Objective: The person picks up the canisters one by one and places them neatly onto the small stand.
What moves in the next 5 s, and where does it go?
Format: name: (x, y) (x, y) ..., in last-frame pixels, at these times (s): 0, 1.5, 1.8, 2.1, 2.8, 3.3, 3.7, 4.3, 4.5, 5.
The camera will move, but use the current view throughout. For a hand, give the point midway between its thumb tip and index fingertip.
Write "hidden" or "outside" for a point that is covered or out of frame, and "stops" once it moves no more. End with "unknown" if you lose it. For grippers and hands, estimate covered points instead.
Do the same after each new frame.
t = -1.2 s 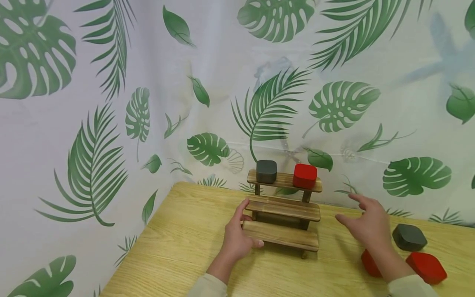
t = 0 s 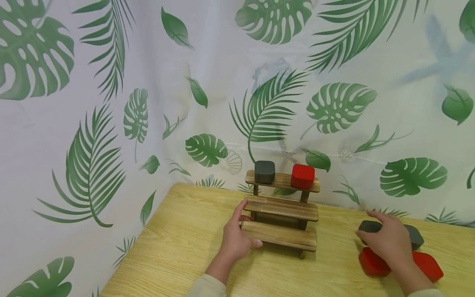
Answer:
dark gray canister: (370, 229) (372, 234) (372, 233) (372, 233) (371, 230) (367, 226) (363, 225) (357, 224) stops
right hand: (360, 216) (363, 226) (363, 226) (363, 225) (362, 221) (358, 219) (353, 216) (348, 216) stops

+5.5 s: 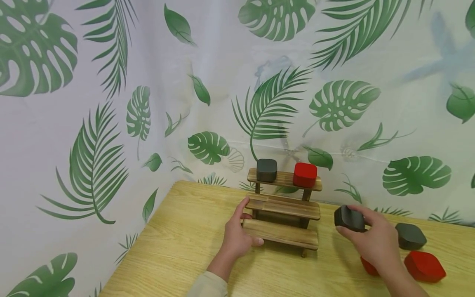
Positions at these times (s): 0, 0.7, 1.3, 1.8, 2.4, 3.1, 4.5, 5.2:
dark gray canister: (349, 219) (341, 215) (334, 213) (326, 212) (318, 211) (309, 210) (290, 205) (283, 203)
right hand: (341, 211) (334, 209) (328, 206) (320, 204) (313, 203) (306, 202) (288, 199) (282, 197)

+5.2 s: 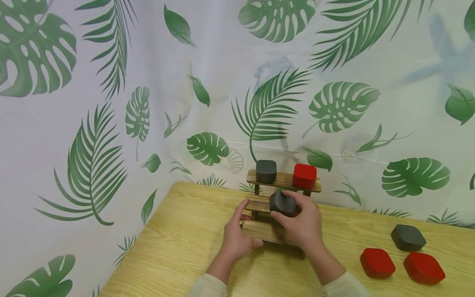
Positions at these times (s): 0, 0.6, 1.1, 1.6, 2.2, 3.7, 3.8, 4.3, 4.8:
dark gray canister: (283, 204) (276, 202) (272, 200) (266, 199) (263, 198) stops
right hand: (281, 198) (275, 196) (271, 194) (266, 194) (263, 194) (271, 194) (272, 195) (280, 198) (288, 199)

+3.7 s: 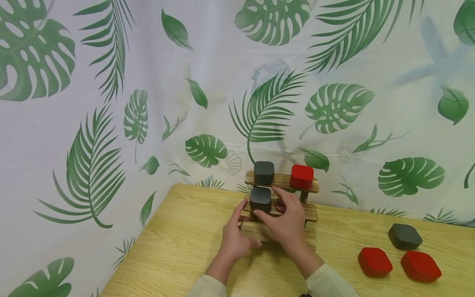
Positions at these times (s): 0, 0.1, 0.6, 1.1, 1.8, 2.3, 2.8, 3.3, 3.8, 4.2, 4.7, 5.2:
right hand: (269, 195) (270, 196) (278, 198) (286, 200) (297, 201) (305, 203) (313, 209) (324, 216) (337, 221) (346, 225) (352, 235) (360, 238)

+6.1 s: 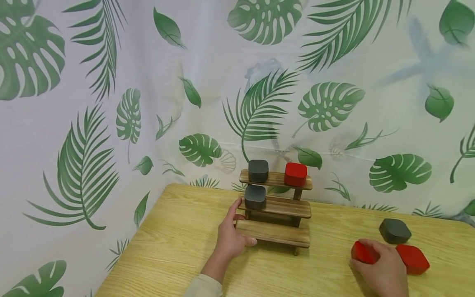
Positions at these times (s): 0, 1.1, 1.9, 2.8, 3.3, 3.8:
red canister: (365, 253) (355, 241) (345, 229) (322, 212) (313, 207) (305, 204)
right hand: (352, 241) (345, 230) (337, 218) (317, 202) (307, 198) (301, 196)

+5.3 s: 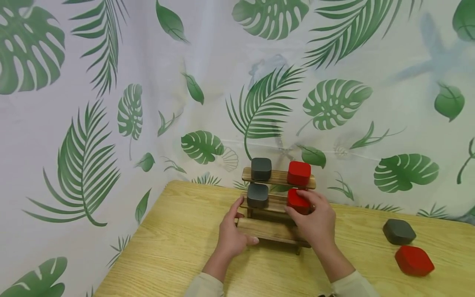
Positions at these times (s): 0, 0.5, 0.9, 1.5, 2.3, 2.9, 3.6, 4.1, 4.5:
right hand: (295, 195) (296, 197) (306, 199) (317, 204) (337, 210) (350, 215) (369, 222) (385, 230) (393, 237)

